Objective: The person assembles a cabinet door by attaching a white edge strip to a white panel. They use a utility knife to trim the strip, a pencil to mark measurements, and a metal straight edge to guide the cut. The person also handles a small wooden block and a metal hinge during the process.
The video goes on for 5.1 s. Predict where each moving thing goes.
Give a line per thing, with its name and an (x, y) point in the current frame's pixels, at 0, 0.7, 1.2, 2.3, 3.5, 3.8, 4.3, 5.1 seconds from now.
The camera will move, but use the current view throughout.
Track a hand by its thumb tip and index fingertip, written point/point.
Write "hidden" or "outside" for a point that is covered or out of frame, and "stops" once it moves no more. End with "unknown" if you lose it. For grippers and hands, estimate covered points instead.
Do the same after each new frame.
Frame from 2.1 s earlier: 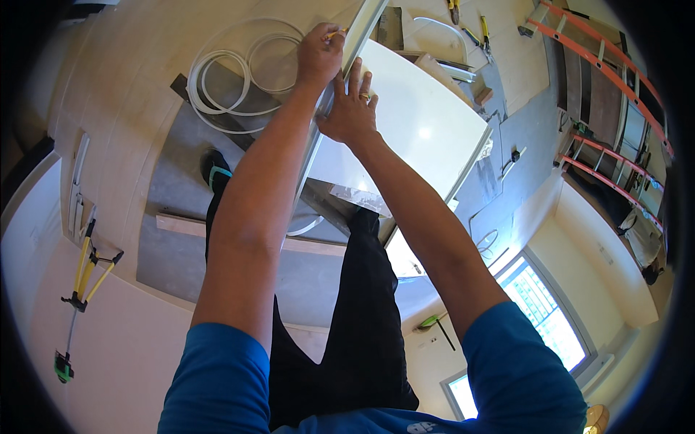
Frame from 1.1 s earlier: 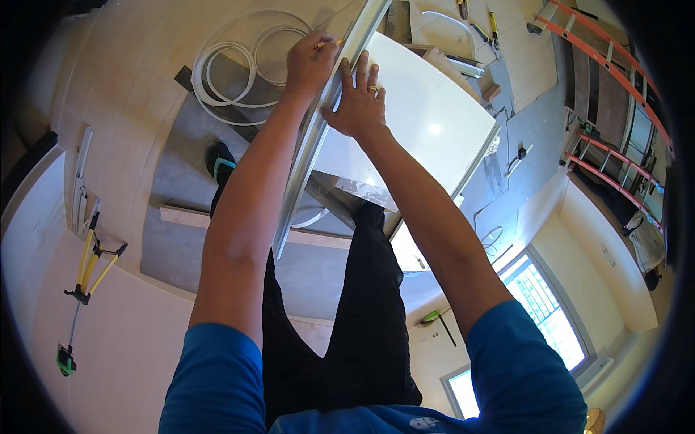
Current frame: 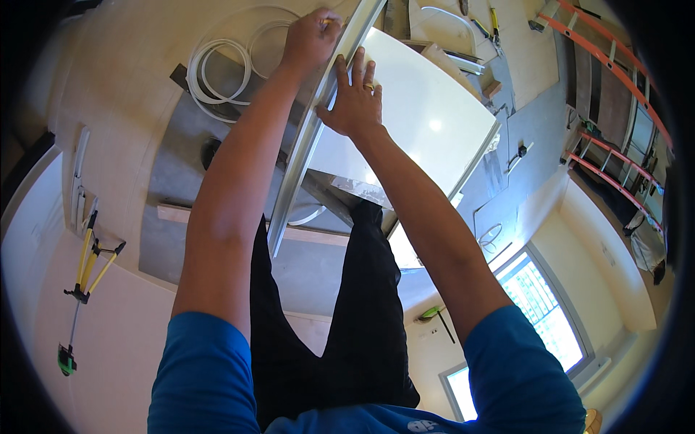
yellow pencil: (327, 24) (278, 140) (279, 149) (275, 150) (304, 63) (336, 2) (329, 34) (332, 22)
left hand: (336, 23)/(336, 22) (289, 137)/(288, 135) (285, 151)/(283, 151) (283, 151)/(282, 148) (316, 67)/(312, 65) (345, 8)/(346, 5) (335, 35)/(335, 30) (337, 23)/(337, 17)

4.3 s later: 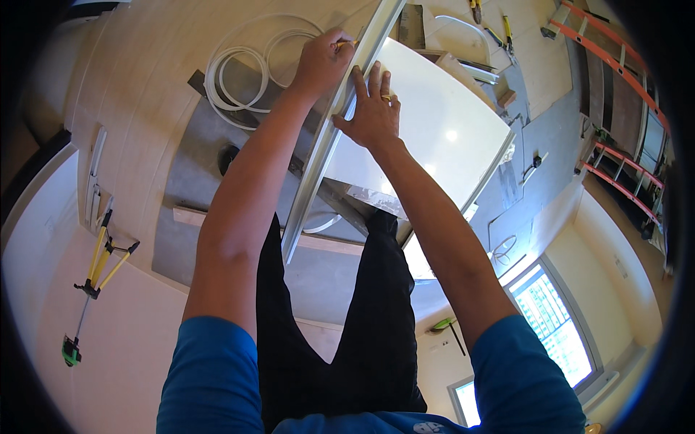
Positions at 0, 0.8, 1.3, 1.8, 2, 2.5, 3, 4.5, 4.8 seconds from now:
yellow pencil: (344, 43) (347, 31) (349, 34) (341, 37) (339, 46) (327, 72) (307, 121) (303, 125) (279, 183)
left hand: (351, 44)/(351, 39) (352, 32)/(352, 26) (353, 36)/(353, 31) (352, 36)/(350, 34) (351, 44)/(350, 43) (336, 68)/(335, 67) (313, 124)/(311, 123) (308, 127)/(309, 127) (289, 182)/(286, 183)

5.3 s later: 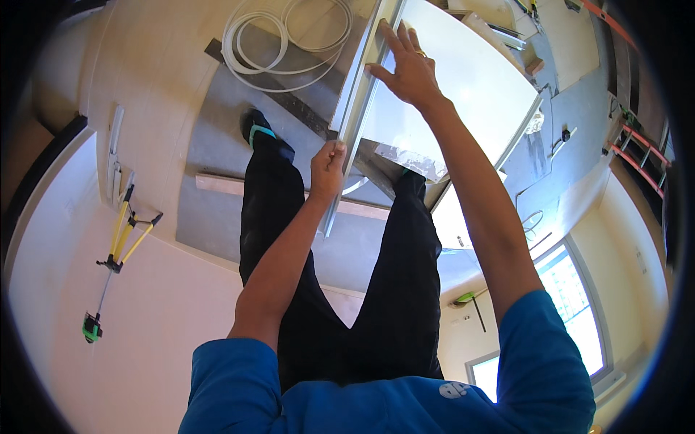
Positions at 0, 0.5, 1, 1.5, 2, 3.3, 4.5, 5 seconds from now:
long aluminum profile: (359, 81) (296, 26) (255, 22) (248, 18) (250, 30) stops
long curled white edge strip: hidden hidden hidden (350, 179) (350, 179) (350, 179) (350, 179) (366, 183)
left hand: (343, 143)/(342, 153) (293, 17)/(292, 32) (235, 55)/(235, 65) (232, 63)/(227, 68) (259, 107)/(261, 108) (158, 362)/(173, 332) (239, 187)/(215, 194) (334, 184)/(336, 178)
right hand: (368, 67)/(386, 23) (410, 94)/(433, 71) (386, 120)/(410, 88) (426, 122)/(433, 105) (380, 208)/(377, 196) outside/(189, 422) (369, 295)/(368, 288) (329, 193)/(334, 191)

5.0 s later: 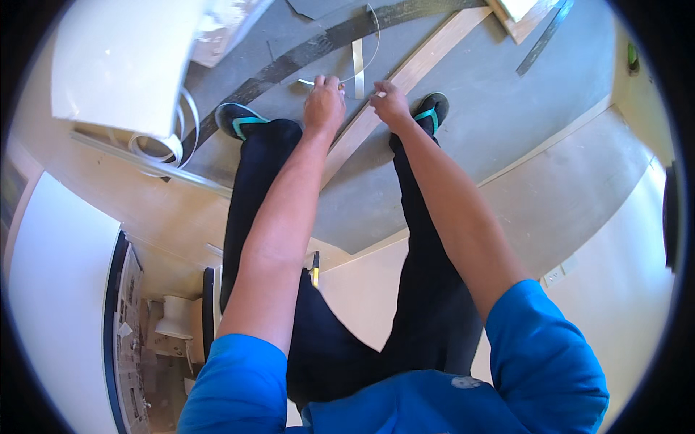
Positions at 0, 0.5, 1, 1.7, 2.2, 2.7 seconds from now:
long curled white edge strip: (378, 43) (419, 63) (562, 10) (604, 39) stops
short white edge strip: (358, 68) (422, 91) (463, 173) (600, 174) hidden hidden
left hand: (344, 93)/(338, 87) (354, 113)/(353, 107) outside (536, 182)/(521, 196) unknown
right hand: (368, 97)/(373, 88) (406, 112)/(405, 109) (438, 189)/(437, 185) (559, 185)/(550, 168) unknown

